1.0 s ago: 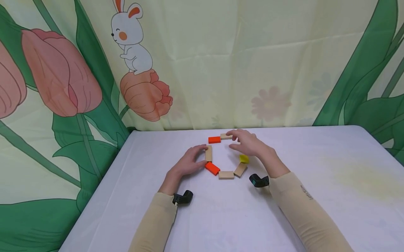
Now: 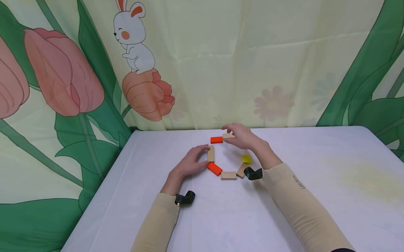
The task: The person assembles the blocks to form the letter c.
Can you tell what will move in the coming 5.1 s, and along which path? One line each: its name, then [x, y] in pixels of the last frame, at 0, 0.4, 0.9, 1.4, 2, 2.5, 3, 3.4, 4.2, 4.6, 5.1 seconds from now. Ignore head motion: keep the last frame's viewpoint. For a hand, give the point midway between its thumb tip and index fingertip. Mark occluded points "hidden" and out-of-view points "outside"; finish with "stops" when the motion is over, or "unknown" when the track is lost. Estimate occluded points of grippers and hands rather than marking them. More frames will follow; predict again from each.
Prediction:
right hand: [225, 136] [223, 135] [221, 135] [221, 137] [219, 140] stops

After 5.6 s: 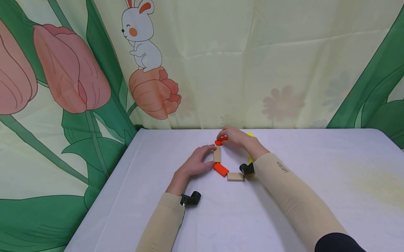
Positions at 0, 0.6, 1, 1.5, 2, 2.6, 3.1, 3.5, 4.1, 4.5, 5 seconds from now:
right hand: [222, 142] [221, 143] [221, 143] [221, 143] [221, 143] [221, 143] [220, 141] [222, 138] [227, 134] [232, 133] [237, 133]

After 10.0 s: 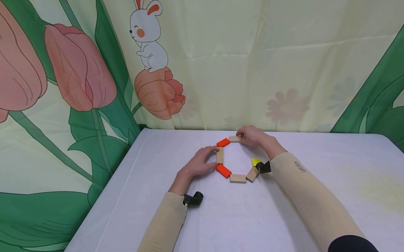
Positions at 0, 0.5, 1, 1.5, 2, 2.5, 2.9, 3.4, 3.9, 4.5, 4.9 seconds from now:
right hand: [241, 140] [241, 140] [240, 139] [240, 139] [242, 138] [246, 137] [250, 138] [253, 140] stops

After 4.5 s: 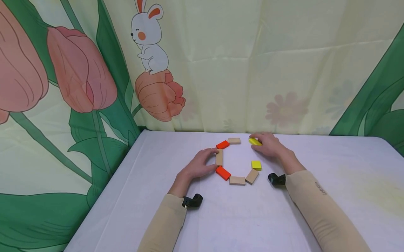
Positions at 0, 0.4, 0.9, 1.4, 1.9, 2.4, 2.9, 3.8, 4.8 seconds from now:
yellow rectangular block: [255, 141] [256, 142] [256, 143] [256, 143] [255, 143] [253, 143] [252, 143] [246, 142] hidden

